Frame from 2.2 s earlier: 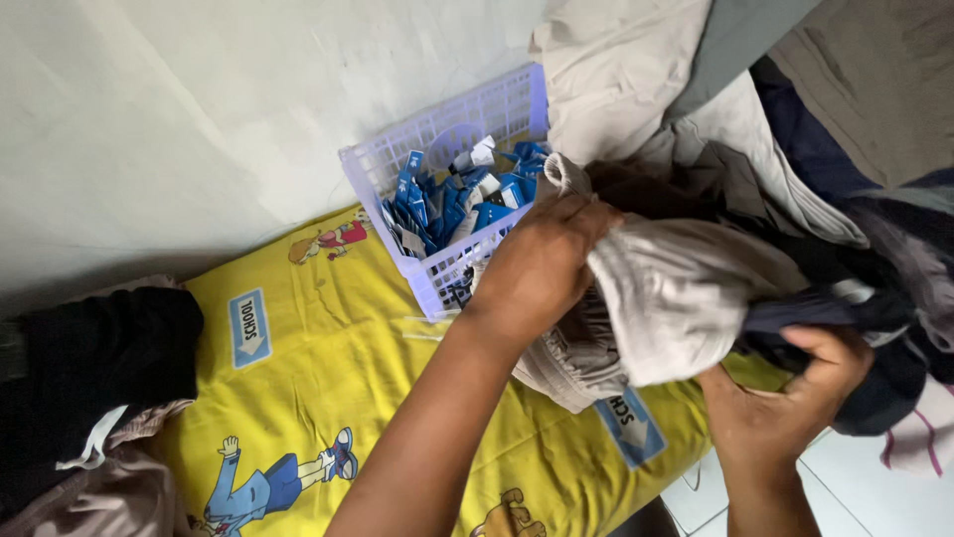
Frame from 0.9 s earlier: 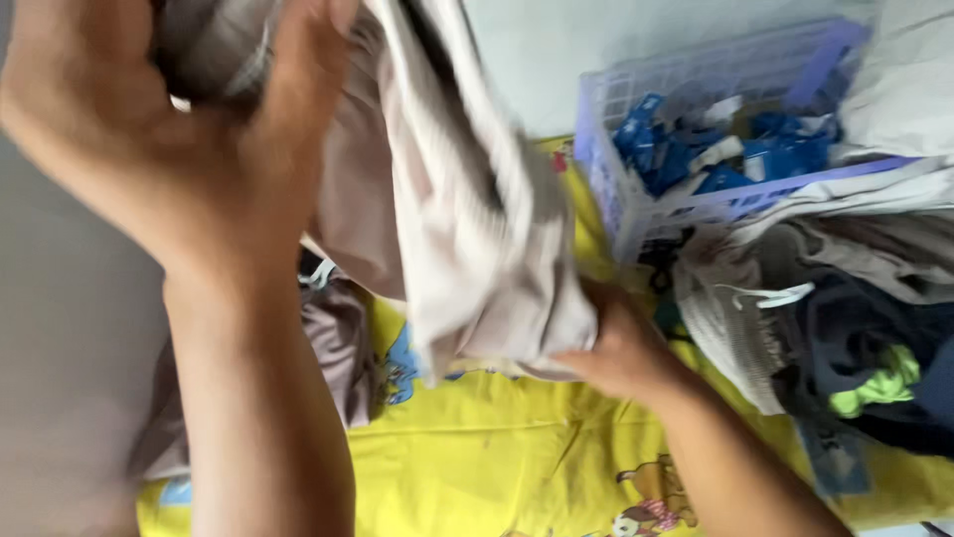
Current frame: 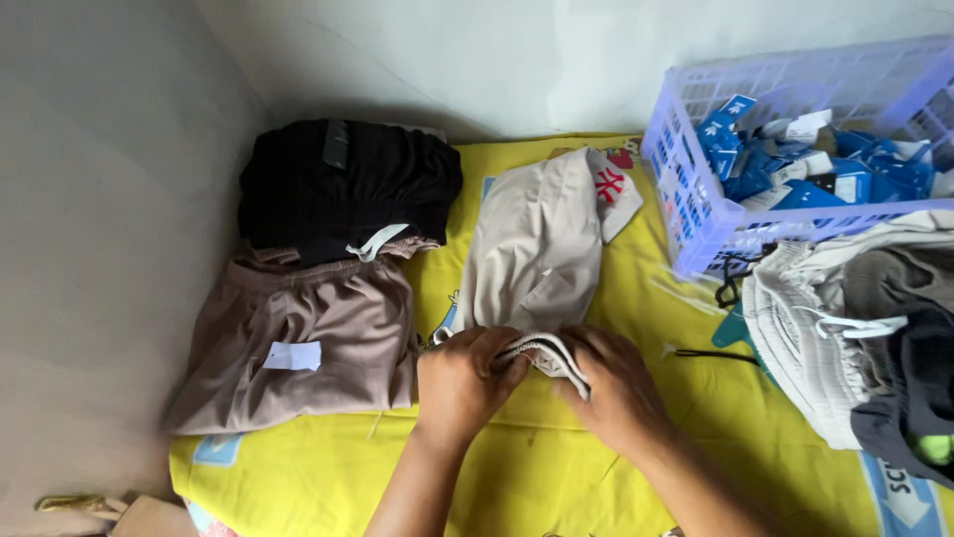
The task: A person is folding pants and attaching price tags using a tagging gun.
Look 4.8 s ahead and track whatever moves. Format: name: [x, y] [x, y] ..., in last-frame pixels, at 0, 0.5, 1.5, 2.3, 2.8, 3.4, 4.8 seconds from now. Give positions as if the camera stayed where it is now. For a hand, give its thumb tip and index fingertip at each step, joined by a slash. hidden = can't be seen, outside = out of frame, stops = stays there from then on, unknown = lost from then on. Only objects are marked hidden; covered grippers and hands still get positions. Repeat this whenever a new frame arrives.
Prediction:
beige pants with elastic waistband: [537, 261] [550, 323] [572, 333] [572, 195] [551, 325] [537, 327] [540, 314]
left hand: [531, 364]/[516, 343] [410, 269]/[490, 261] [475, 266]/[468, 254] [406, 178]/[306, 122] [421, 355]/[385, 312] [438, 375]/[423, 322] [423, 393]/[456, 347]
right hand: [558, 394]/[559, 344] [690, 287]/[624, 271] [674, 253]/[650, 255] [729, 184]/[721, 112] [649, 351]/[650, 272] [607, 435]/[619, 335] [679, 381]/[634, 374]

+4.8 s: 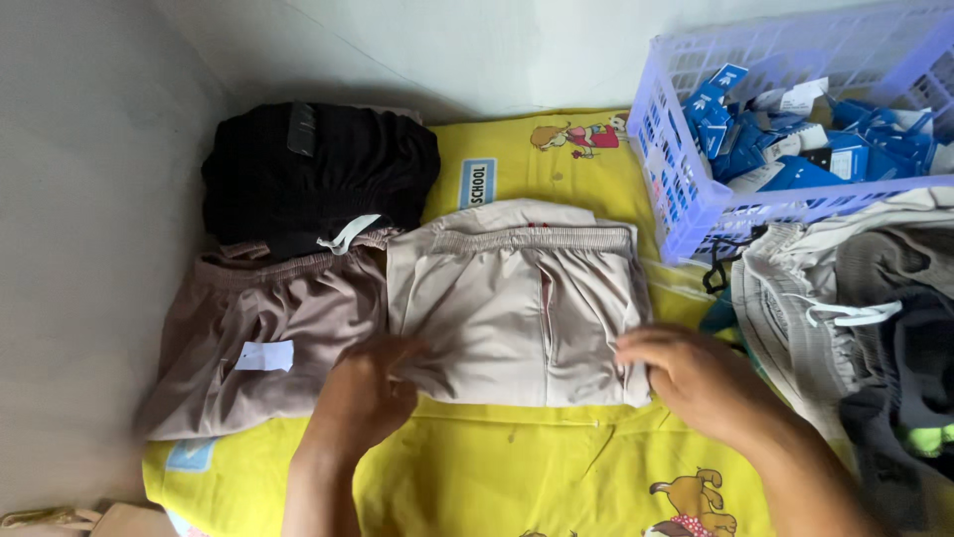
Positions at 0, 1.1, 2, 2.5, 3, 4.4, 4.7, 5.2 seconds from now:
beige pants with elastic waistband: [517, 310] [498, 293] [505, 301] stops
beige pants with black drawstring: [790, 298] [790, 298] [834, 250] [858, 297] [904, 210] stops
left hand: [396, 397]/[431, 347] [470, 315]/[421, 259] [552, 298]/[514, 265] [545, 300]/[540, 307] [542, 302]/[529, 292] [551, 310]/[528, 284] stops
right hand: [663, 374]/[617, 367] [561, 265]/[608, 221] [784, 283]/[789, 267] [904, 277]/[913, 284] [755, 198]/[748, 189] [680, 200]/[669, 186] [673, 206]/[660, 184] [675, 212]/[655, 201]

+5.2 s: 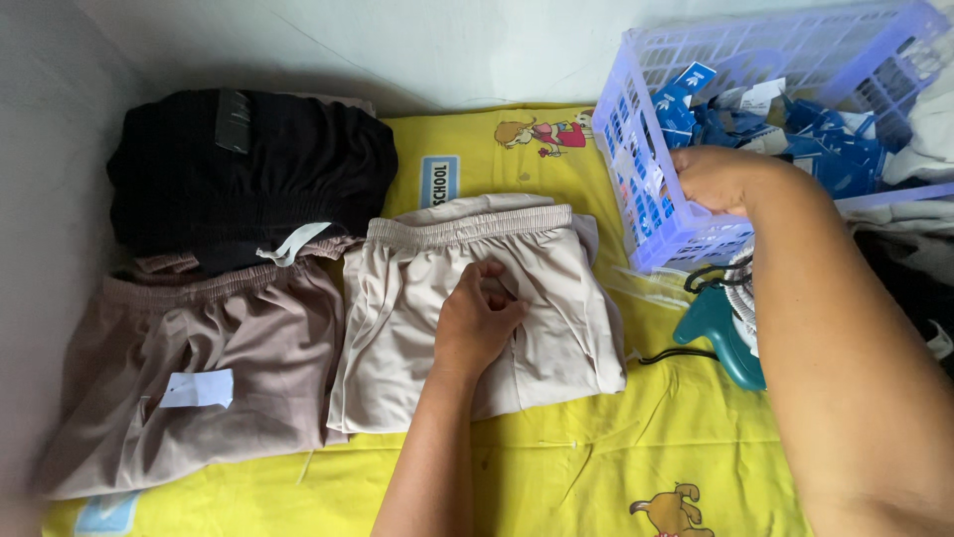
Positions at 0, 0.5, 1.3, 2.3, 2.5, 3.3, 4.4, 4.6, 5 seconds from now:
blue tag with white stripes: hidden hidden [571, 236] [553, 270] [550, 271] [547, 313] [557, 312] [556, 309] [568, 317]
teal tagging gun: [715, 328] [715, 328] [715, 328] [715, 328] [715, 328] [715, 328] [714, 317] [713, 318] [741, 326]
left hand: [522, 316]/[502, 286] [522, 311]/[503, 279] [513, 300]/[499, 277] [524, 311]/[529, 310] [543, 313]/[541, 310] [521, 319]/[528, 313] [520, 317]/[518, 319] [519, 317]/[514, 312] [526, 326]/[523, 314]
right hand: [650, 214]/[628, 201] [655, 149]/[661, 163] [604, 257]/[600, 239] [548, 309]/[555, 294] [544, 310]/[554, 298] [547, 320]/[551, 325] [706, 344]/[721, 311] [710, 359]/[735, 295] [724, 356]/[734, 295]

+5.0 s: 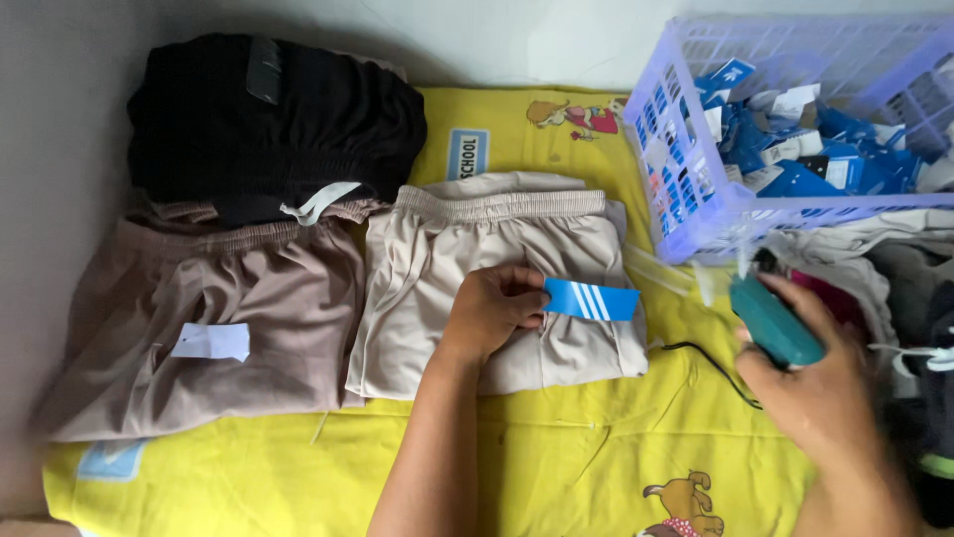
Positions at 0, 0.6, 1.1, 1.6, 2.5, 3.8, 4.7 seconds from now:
blue tag with white stripes: [590, 301] [561, 290] [558, 289] [566, 277] [580, 265] [583, 262] [564, 286]
teal tagging gun: [772, 319] [627, 281] [625, 278] [610, 283] [604, 290] [592, 295] [637, 290]
left hand: [547, 308]/[545, 295] [540, 300]/[537, 288] [542, 303]/[539, 290] [539, 303]/[540, 287] [544, 293]/[546, 281] [554, 312]/[560, 273] [537, 295]/[540, 290]
right hand: [750, 348]/[765, 289] [598, 346]/[587, 306] [595, 337]/[576, 305] [586, 332]/[574, 290] [583, 326]/[573, 288] [565, 314]/[585, 321] [612, 325]/[609, 332]

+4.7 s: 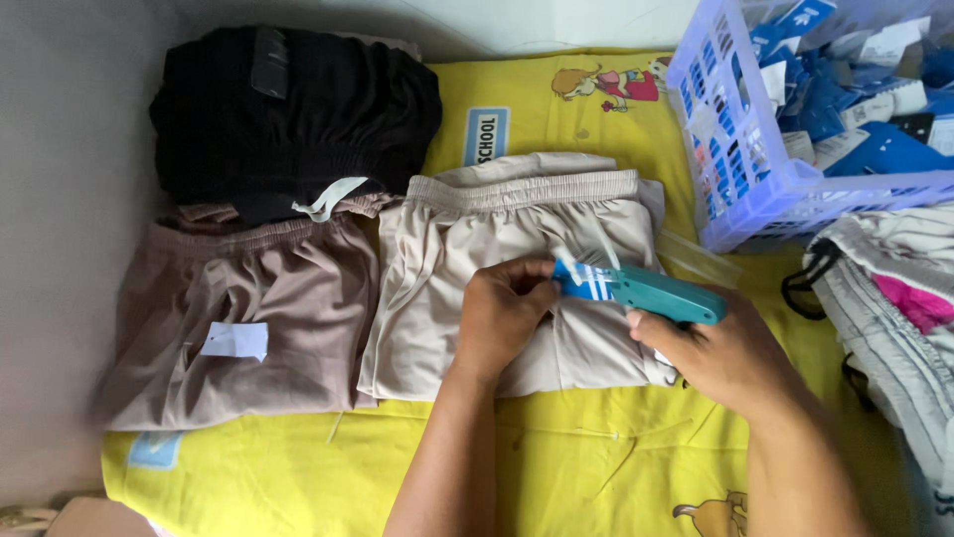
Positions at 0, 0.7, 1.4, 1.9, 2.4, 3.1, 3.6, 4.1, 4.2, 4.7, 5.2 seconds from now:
beige pants with elastic waistband: [516, 277] [523, 285] [519, 287] [426, 298] [189, 344] [197, 338] [234, 370] stops
beige pants with black drawstring: [894, 328] [894, 328] [894, 328] [894, 328] [894, 328] [894, 328] [894, 328] outside outside outside [624, 331]
blue tag with white stripes: [587, 282] [595, 275] [595, 275] [559, 341] [265, 342] [286, 341] stops
teal tagging gun: [663, 295] [740, 322] hidden hidden [730, 342] stops
left hand: [557, 292]/[561, 287] [446, 271]/[422, 243] [436, 257]/[433, 269] [332, 268]/[309, 220] [153, 288]/[57, 235] [236, 315]/[228, 254] [413, 271]/[397, 226] [690, 343]/[694, 269] [769, 379]/[740, 241] [840, 119]/[819, 86] [390, 271]/[412, 260]
right hand: [640, 329]/[637, 336] [746, 360]/[760, 314] [591, 244]/[637, 224] [561, 208]/[588, 197] [326, 308]/[377, 242] [318, 372]/[321, 281] [754, 257]/[781, 242] [849, 278]/[856, 251] [839, 311]/[843, 270] outside [889, 320]/[940, 306]

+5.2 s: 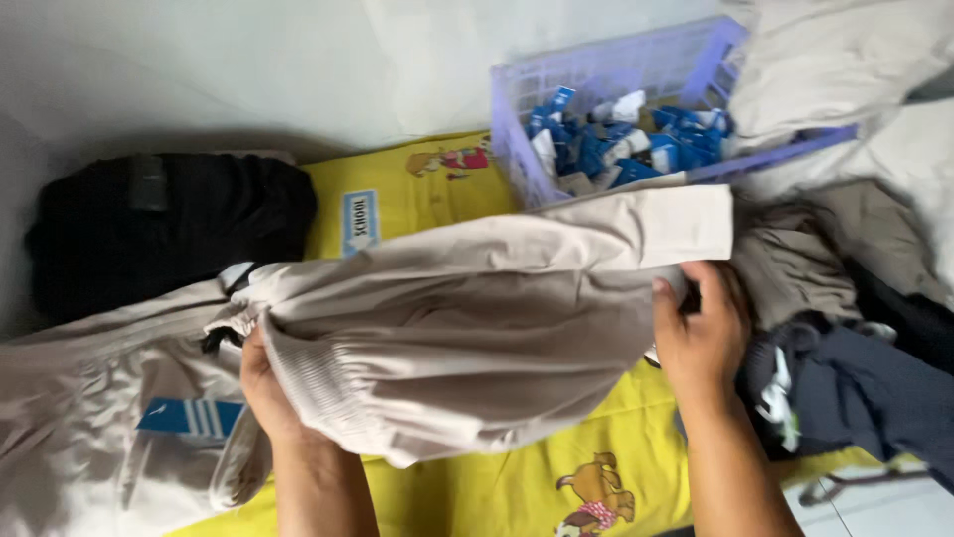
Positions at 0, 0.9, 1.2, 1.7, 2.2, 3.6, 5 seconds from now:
beige pants with black drawstring: [477, 336] [207, 414] [237, 370] [342, 401] [385, 340] [353, 218] [427, 380]
left hand: [270, 325]/[290, 313] outside [123, 509]/[102, 470] [178, 513]/[192, 484] [285, 370]/[234, 320] [75, 370]/outside [408, 381]/[388, 379]
right hand: [662, 288]/[683, 271] [429, 274]/[417, 235] [402, 177]/[371, 150] [458, 516]/[414, 480] [508, 296]/[489, 301] [574, 210]/[599, 149] [505, 330]/[491, 317]

